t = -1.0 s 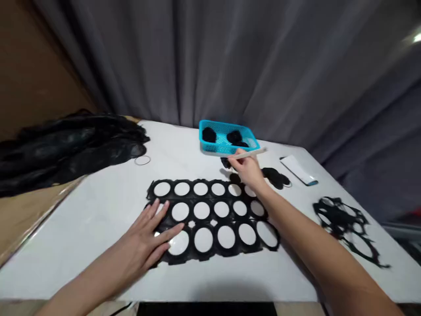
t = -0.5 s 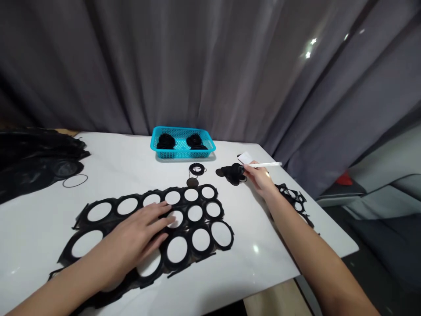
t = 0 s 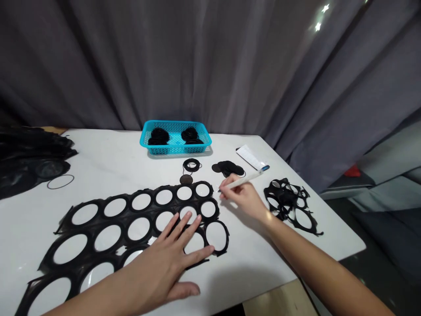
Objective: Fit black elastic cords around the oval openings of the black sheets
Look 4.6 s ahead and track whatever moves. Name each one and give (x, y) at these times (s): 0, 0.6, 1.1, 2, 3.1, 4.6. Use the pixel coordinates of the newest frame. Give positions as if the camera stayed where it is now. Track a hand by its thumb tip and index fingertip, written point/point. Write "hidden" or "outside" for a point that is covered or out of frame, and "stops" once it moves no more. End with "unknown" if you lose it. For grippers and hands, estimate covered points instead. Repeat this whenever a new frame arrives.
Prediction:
white pen-like tool: (241, 181) (238, 196) (249, 205) (230, 209) (237, 183) (232, 158)
left hand: (196, 290)/(215, 249) (203, 297)/(222, 250) (197, 255)/(210, 232) (198, 257)/(211, 240) (194, 263)/(211, 241) (194, 247)/(200, 217)
right hand: (222, 186)/(225, 189) (214, 200)/(218, 203) (226, 218)/(230, 222) (212, 217)/(217, 220) (232, 182)/(229, 185) (219, 160)/(223, 165)

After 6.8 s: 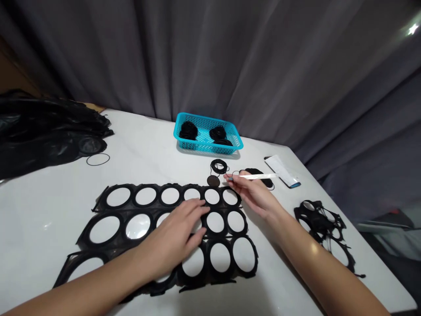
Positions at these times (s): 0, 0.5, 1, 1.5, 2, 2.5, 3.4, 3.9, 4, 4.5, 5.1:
white pen-like tool: (255, 177) (237, 192) (235, 195) (249, 176) (249, 205) (245, 226) (268, 224) (258, 271) (259, 273) (262, 283) (256, 299)
bunch of thin black elastic rings: (233, 176) (211, 195) (211, 195) (235, 171) (216, 218) (216, 223) (225, 227) (222, 262) stops
left hand: (203, 226)/(211, 212) (205, 238)/(214, 217) (206, 238)/(214, 217) (204, 239)/(214, 219) (200, 259)/(214, 237) (200, 260)/(215, 238) (200, 298)/(220, 276) (204, 307)/(222, 279) stops
right hand: (232, 177)/(240, 180) (216, 201)/(223, 203) (215, 201)/(224, 204) (242, 175)/(240, 177) (226, 215)/(233, 215) (220, 233)/(230, 238) (237, 232)/(244, 235) (228, 274)/(237, 284) (228, 274)/(237, 284) (229, 277)/(238, 289) (227, 287)/(226, 294)

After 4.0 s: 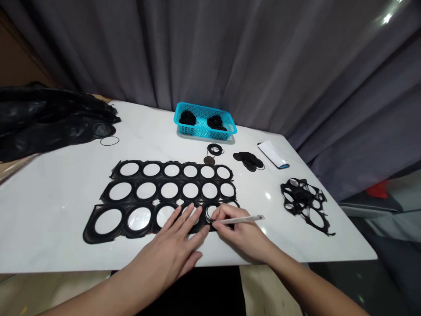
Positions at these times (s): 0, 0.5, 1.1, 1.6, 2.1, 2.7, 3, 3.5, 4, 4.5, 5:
white pen-like tool: (239, 219) (241, 225) (235, 236) (240, 181) (217, 218) (212, 257) (227, 173) (210, 189) (209, 192) (205, 166) (206, 166)
bunch of thin black elastic rings: (210, 214) (210, 215) (210, 214) (211, 190) (190, 218) (190, 218) (205, 175) (187, 192) (192, 179) (185, 170) (185, 170)
left hand: (196, 246)/(211, 227) (195, 246)/(210, 228) (195, 246)/(211, 228) (188, 252)/(198, 229) (179, 257)/(189, 234) (176, 256)/(189, 234) (179, 254)/(189, 235) (186, 232)/(188, 208) (184, 232)/(188, 209) (187, 209)/(187, 189) (186, 210)/(188, 189)
right hand: (215, 221)/(222, 227) (216, 224)/(222, 230) (215, 231)/(213, 235) (219, 185)/(222, 191) (195, 227)/(201, 233) (197, 230)/(191, 234) (211, 173)/(214, 179) (191, 196)/(198, 201) (200, 185)/(197, 188) (188, 176)/(194, 178) (190, 174)/(194, 178)

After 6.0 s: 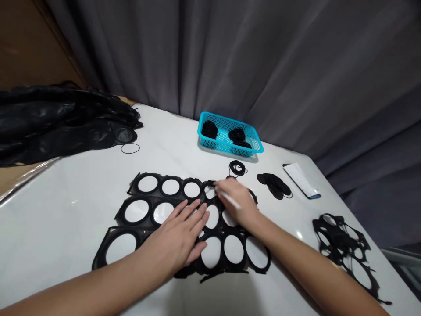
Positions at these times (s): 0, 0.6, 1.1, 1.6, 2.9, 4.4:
white pen-like tool: (229, 199) (241, 152) (221, 170) (212, 186) (212, 194) (187, 185)
bunch of thin black elastic rings: (211, 186) (227, 161) (199, 178) (188, 190) (188, 191) (165, 190)
left hand: (208, 240)/(210, 215) (189, 241)/(198, 213) (190, 240)/(194, 216) (190, 238)/(193, 216) (189, 239)/(193, 216) (168, 235)/(171, 212)
right hand: (221, 191)/(218, 194) (235, 154)/(234, 158) (203, 179)/(209, 182) (191, 197)/(197, 200) (192, 197)/(196, 202) (168, 197)/(174, 200)

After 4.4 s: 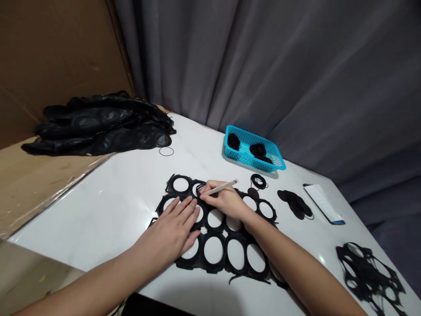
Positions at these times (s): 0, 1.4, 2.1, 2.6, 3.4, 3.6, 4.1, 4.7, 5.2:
white pen-like tool: (219, 188) (199, 181) (191, 205) (213, 167) (195, 224) (191, 225) (218, 209) (214, 227) (248, 177)
bunch of thin black elastic rings: (199, 190) (178, 186) (178, 186) (191, 174) (168, 213) (170, 207) (191, 213) (191, 213) (230, 175)
left hand: (200, 230)/(200, 211) (183, 222)/(184, 205) (181, 222)/(183, 204) (170, 228)/(175, 217) (164, 245)/(170, 226) (164, 246)/(172, 226) (189, 256)/(194, 230) (191, 259)/(194, 233) (187, 258)/(196, 234)
right hand: (201, 196)/(207, 199) (181, 191)/(187, 193) (179, 198)/(179, 201) (196, 174)/(201, 178) (174, 226)/(178, 233) (182, 209)/(180, 213) (199, 217)/(205, 225) (195, 229)/(199, 237) (233, 178)/(238, 184)

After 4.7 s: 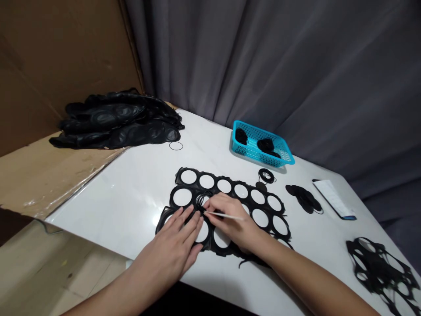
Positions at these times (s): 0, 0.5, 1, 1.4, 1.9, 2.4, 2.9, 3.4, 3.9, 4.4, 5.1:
white pen-like tool: (224, 215) (257, 168) (251, 207) (246, 219) (278, 181) (259, 242) (256, 250) (251, 278) (265, 183) (231, 238) (248, 212)
bunch of thin black elastic rings: (201, 202) (239, 167) (224, 205) (224, 205) (255, 176) (226, 236) (225, 237) (226, 235) (244, 185) (201, 238) (206, 212)
left hand: (203, 243)/(205, 220) (199, 242)/(206, 220) (222, 247)/(226, 225) (222, 246)/(225, 226) (216, 257)/(225, 234) (212, 275)/(223, 252) (211, 275)/(223, 254) (211, 274)/(224, 254) (210, 282)/(220, 257) (195, 291)/(206, 265) (200, 228)/(204, 209)
right hand: (206, 216)/(210, 223) (241, 170)/(247, 175) (229, 214)/(237, 218) (228, 218)/(234, 226) (258, 179)/(265, 186) (232, 246)/(241, 256) (231, 249)/(240, 262) (229, 259)/(228, 267) (246, 187)/(252, 193) (206, 247)/(216, 256) (216, 214)/(223, 222)

